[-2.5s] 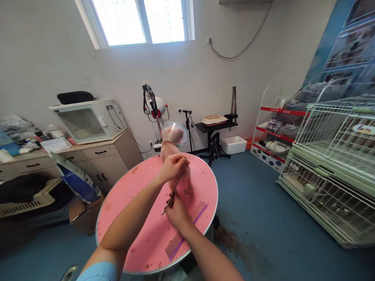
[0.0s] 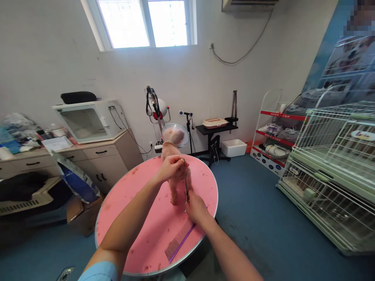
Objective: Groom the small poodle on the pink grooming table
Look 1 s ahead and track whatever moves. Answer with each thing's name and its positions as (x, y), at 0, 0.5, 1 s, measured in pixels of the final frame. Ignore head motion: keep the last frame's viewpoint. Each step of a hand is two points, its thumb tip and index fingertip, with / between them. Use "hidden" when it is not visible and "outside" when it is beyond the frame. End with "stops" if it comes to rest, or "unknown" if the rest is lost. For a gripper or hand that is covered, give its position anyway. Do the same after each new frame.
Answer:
metal grooming scissors: (187, 190) (196, 179) (182, 199)
right hand: (189, 203)/(185, 196) (185, 180)/(186, 180) (171, 207)/(175, 198)

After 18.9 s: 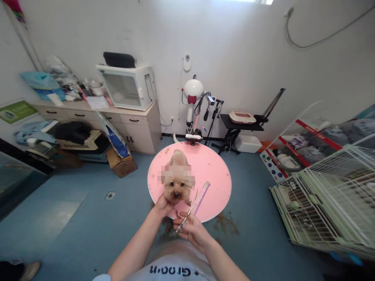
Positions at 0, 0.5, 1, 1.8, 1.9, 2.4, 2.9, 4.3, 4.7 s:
metal grooming scissors: (186, 218) (174, 222) (178, 218) (178, 214) (179, 213) (177, 213) (188, 204) (178, 214) (176, 217)
right hand: (181, 222)/(181, 215) (166, 229)/(173, 218) (172, 224)/(176, 214) (171, 219)/(176, 209) (171, 218)/(176, 209) (170, 217)/(174, 208) (183, 212)/(182, 206) (173, 213)/(177, 204) (165, 229)/(173, 218)

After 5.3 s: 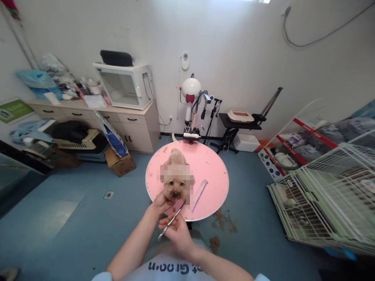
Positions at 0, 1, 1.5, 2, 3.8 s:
metal grooming scissors: (173, 219) (181, 202) (181, 202) (197, 203) (184, 203)
right hand: (162, 227)/(170, 219) (184, 204)/(182, 197) (185, 203)/(182, 196) (187, 210)/(188, 206) (202, 206)/(190, 221)

